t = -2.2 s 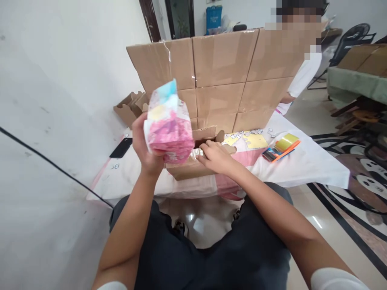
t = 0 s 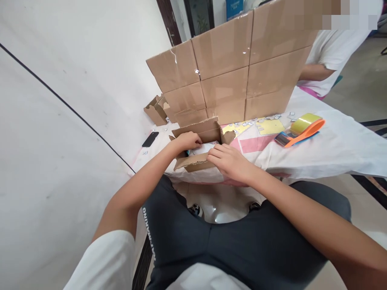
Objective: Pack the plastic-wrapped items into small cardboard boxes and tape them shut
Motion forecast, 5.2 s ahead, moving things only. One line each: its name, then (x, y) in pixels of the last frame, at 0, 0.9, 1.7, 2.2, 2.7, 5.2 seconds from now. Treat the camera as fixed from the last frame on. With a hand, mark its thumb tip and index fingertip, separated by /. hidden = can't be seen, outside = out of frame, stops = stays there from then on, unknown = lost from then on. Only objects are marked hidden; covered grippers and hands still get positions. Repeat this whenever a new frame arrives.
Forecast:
pink and blue wet wipes pack: (203, 150) (205, 149) (205, 152) (206, 154) (208, 157) (191, 142)
small cardboard box: (198, 149) (204, 136) (205, 133) (206, 136) (206, 141) (191, 144)
left hand: (199, 145)/(201, 146) (204, 150)/(199, 153) (197, 151)/(194, 155) (201, 159)/(196, 157) (199, 166)/(197, 159) (181, 149)/(182, 136)
right hand: (217, 159)/(212, 163) (204, 160)/(206, 166) (200, 155)/(200, 162) (199, 159)/(199, 164) (194, 162)/(199, 166) unknown

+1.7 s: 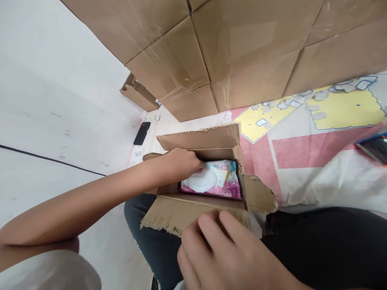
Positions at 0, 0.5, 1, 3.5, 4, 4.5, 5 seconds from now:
pink and blue wet wipes pack: (212, 179) (214, 184) (216, 184) (182, 179) (182, 179) hidden hidden
small cardboard box: (206, 181) (204, 188) (202, 189) (216, 194) (210, 193) (213, 183) (212, 183)
left hand: (199, 169)/(195, 173) (205, 187)/(199, 176) (204, 194)/(201, 177) (171, 174)/(170, 151) (158, 174)/(175, 164) (165, 194)/(176, 179) (166, 192)/(175, 181)
right hand: (195, 241)/(198, 252) (193, 252)/(195, 254) (184, 253)/(196, 257) unknown

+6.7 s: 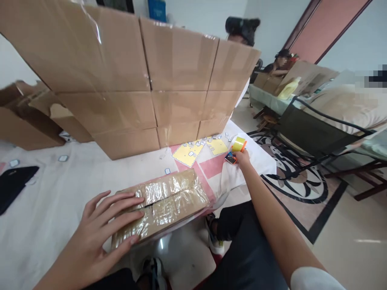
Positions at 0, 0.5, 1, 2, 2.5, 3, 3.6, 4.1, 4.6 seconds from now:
orange tape dispenser with yellow roll: hidden (242, 155) (247, 162) (281, 211) (274, 189) (294, 189) (306, 193) (303, 194) (296, 197)
left hand: (135, 232)/(143, 216) (156, 269)/(166, 255) unknown

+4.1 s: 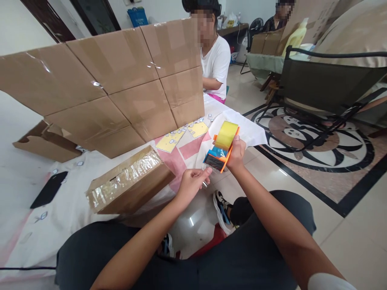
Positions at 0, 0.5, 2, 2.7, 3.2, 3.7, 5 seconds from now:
orange tape dispenser with yellow roll: (223, 146) (219, 151) (222, 152) (222, 153) (223, 153) (223, 156) (223, 158)
left hand: (211, 168)/(209, 184) (211, 167)/(209, 186) (213, 175)/(212, 166) (215, 179)/(219, 167) (216, 182)/(221, 166) (216, 183)/(227, 169) (221, 178)/(212, 160)
right hand: (236, 135)/(222, 142) (235, 137)/(223, 146) (237, 137)/(227, 146) (236, 138)/(226, 147) (237, 135)/(227, 147) (236, 137)/(228, 149) (236, 140)/(224, 153)

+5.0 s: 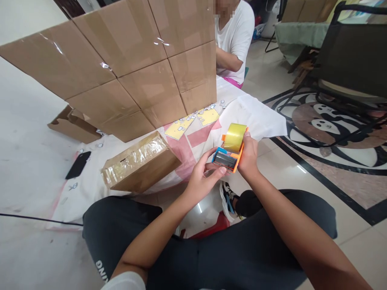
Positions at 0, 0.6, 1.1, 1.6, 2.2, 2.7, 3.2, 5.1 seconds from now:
orange tape dispenser with yellow roll: (231, 147) (232, 147) (231, 149) (232, 149) (230, 150) (232, 149) (232, 151) (160, 133)
left hand: (226, 167)/(218, 148) (228, 170)/(213, 146) (227, 171)/(211, 147) (228, 175)/(212, 148) (230, 173)/(213, 148) (221, 165)/(215, 146) (225, 169)/(219, 149) (155, 155)/(158, 167)
right hand: (248, 128)/(232, 142) (248, 128)/(236, 141) (246, 130)/(236, 145) (248, 131)/(240, 142) (246, 131)/(240, 143) (247, 129)/(236, 145) (249, 131)/(238, 145) (176, 107)/(171, 121)

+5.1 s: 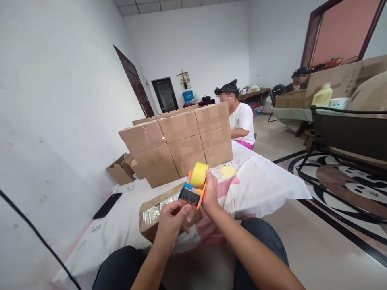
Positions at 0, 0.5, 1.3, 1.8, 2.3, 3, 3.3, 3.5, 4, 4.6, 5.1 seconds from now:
orange tape dispenser with yellow roll: (195, 185) (218, 192) (241, 215) (250, 180) (235, 184) (239, 177) stops
strip of clear tape: hidden hidden hidden (230, 219) (210, 217) (201, 203) (192, 205) (165, 201) (153, 206) stops
left hand: (192, 203)/(191, 215) (217, 211)/(218, 225) (238, 217)/(242, 228) (228, 220)/(232, 228) (204, 212)/(211, 217) (203, 220)/(203, 210) (190, 228)/(187, 213) (149, 200)/(153, 195) (149, 212)/(148, 194) (151, 203)/(150, 188) (151, 200)/(148, 188)
right hand: (209, 169)/(203, 176) (222, 176)/(216, 184) (240, 200)/(237, 205) (258, 166)/(253, 171) (233, 187)/(241, 182) (202, 211)/(201, 214) (196, 191)/(194, 194) (181, 190)/(179, 194) (150, 208)/(157, 194) (144, 213)/(152, 194) (145, 213)/(148, 193)

